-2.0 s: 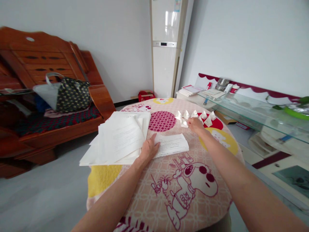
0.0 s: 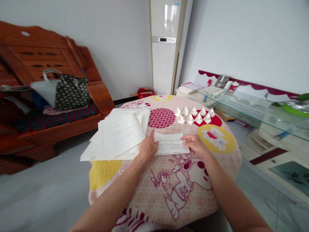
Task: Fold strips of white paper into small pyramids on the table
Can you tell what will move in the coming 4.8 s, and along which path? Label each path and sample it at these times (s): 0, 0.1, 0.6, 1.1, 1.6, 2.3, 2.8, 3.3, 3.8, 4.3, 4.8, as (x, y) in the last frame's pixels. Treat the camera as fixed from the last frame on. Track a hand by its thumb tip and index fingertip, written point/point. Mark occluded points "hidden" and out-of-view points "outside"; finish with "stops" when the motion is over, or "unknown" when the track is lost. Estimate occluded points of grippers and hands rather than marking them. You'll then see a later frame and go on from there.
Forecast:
left hand: (156, 142)/(153, 130) (155, 142)/(152, 129) (152, 142)/(149, 131) (153, 142)/(150, 132) (156, 143)/(164, 142) (167, 152)/(172, 145) (166, 153)/(170, 147) (167, 152)/(172, 144) (168, 153)/(171, 143) (161, 156)/(169, 144) (150, 155)/(165, 144)
right hand: (184, 144)/(180, 140) (183, 144)/(180, 140) (184, 146)/(180, 140) (184, 145)/(180, 139) (184, 145)/(180, 139) (188, 144)/(183, 141) (173, 154)/(172, 156) (180, 156)/(178, 156) (184, 149)/(183, 150) (178, 153)/(178, 152) (178, 153)/(178, 153)

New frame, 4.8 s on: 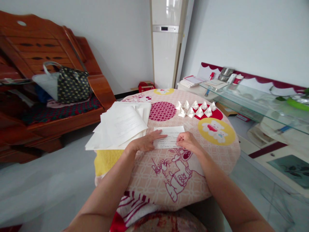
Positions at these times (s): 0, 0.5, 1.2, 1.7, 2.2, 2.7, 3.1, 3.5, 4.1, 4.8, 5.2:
printed white paper sheet: (169, 137) (170, 134) (176, 124) (174, 131) (174, 136) (174, 136) (173, 137) (174, 136) (176, 129) (167, 144) (170, 146)
left hand: (151, 146)/(166, 136) (155, 122)/(162, 116) (161, 122)/(158, 112) (159, 119)/(161, 122) (160, 120)/(160, 124) (159, 121)/(162, 122) (157, 118)/(161, 121) (161, 121)/(161, 117) (163, 121)/(167, 119) (163, 127)/(167, 126) (166, 129)/(172, 127)
right hand: (178, 144)/(178, 144) (172, 145)/(172, 146) (184, 133)/(182, 136) (184, 130)/(184, 133) (183, 131)/(183, 135) (183, 132)/(182, 135) (182, 132)/(182, 135) (183, 132)/(183, 134) (186, 129)/(185, 132) (191, 125)/(182, 122) (189, 120)/(179, 117)

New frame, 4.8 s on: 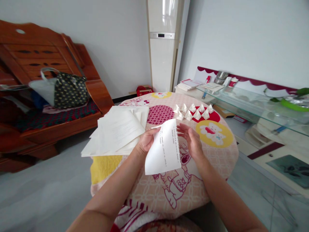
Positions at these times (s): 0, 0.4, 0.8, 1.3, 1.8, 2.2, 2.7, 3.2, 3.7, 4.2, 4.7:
printed white paper sheet: (165, 148) (169, 150) (162, 149) (180, 156) (177, 166) (177, 166) (176, 166) (169, 158) (174, 146) stops
left hand: (161, 131)/(165, 129) (164, 133)/(170, 131) (159, 131)/(166, 128) (162, 132)/(164, 129) (170, 135)/(167, 138) (172, 134)/(169, 137) (172, 133)/(168, 136) (166, 134)/(161, 137) (161, 135)/(164, 132) (168, 140)/(168, 132) unknown
right hand: (189, 128)/(180, 126) (186, 123)/(177, 120) (175, 122)/(170, 122) (176, 125)/(178, 126) (169, 136)/(172, 138) (171, 136)/(172, 137) (171, 135)/(173, 136) (179, 138)/(182, 138) (184, 130)/(186, 130) (188, 128)/(190, 132) (192, 130)/(190, 133)

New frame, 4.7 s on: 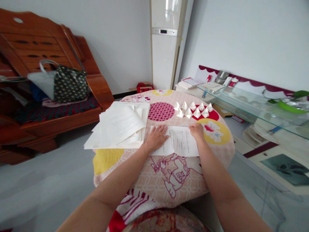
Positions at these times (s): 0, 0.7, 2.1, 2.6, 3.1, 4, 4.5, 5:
printed white paper sheet: (174, 141) (174, 141) (178, 141) (186, 141) (189, 142) (189, 131) (188, 131) (184, 133)
torn half of printed paper: hidden hidden (165, 145) (165, 146) (165, 145) (161, 141) (159, 125) (157, 120)
right hand: (191, 128)/(189, 130) (192, 135)/(196, 141) (194, 143)/(194, 144) (194, 150)/(192, 145) (196, 152)/(194, 145) (195, 138)/(195, 136) (195, 138)/(194, 135) (191, 139)/(189, 135)

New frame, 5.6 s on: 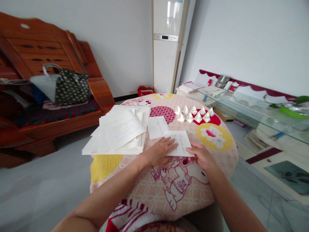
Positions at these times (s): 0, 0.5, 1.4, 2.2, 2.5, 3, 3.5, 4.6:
torn half of printed paper: (158, 127) (158, 127) (144, 125) stops
left hand: (169, 160)/(177, 145) (164, 146)/(171, 138) (154, 137)/(153, 135) unknown
right hand: (186, 149)/(183, 145) (189, 148)/(188, 146) (190, 149)/(190, 147) (193, 151)/(188, 144) (187, 143)/(188, 148) (185, 142)/(186, 148) (186, 142)/(187, 145) (185, 141)/(186, 145)

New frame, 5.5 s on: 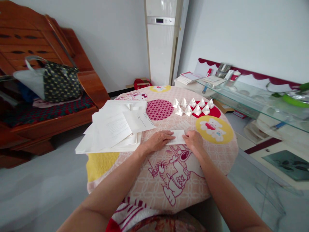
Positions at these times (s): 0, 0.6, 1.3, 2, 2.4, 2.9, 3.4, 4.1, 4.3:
printed white paper sheet: (175, 137) (175, 137) (176, 138) (175, 137) (173, 137) (172, 137) (169, 139) (169, 134) (170, 136)
left hand: (168, 140)/(176, 139) (169, 144)/(177, 141) (169, 144)/(176, 139) (171, 143)/(176, 136) (165, 145)/(173, 136) (161, 135)/(169, 130) (161, 135)/(165, 128) (157, 135)/(166, 126) (165, 140)/(171, 134)
right hand: (184, 135)/(185, 139) (179, 140)/(178, 142) (183, 145)/(183, 146) (178, 141)/(178, 143) (178, 142)/(177, 143) (177, 143)/(177, 144) (171, 149)/(172, 146) (182, 138)/(176, 139) (180, 140)/(176, 141)

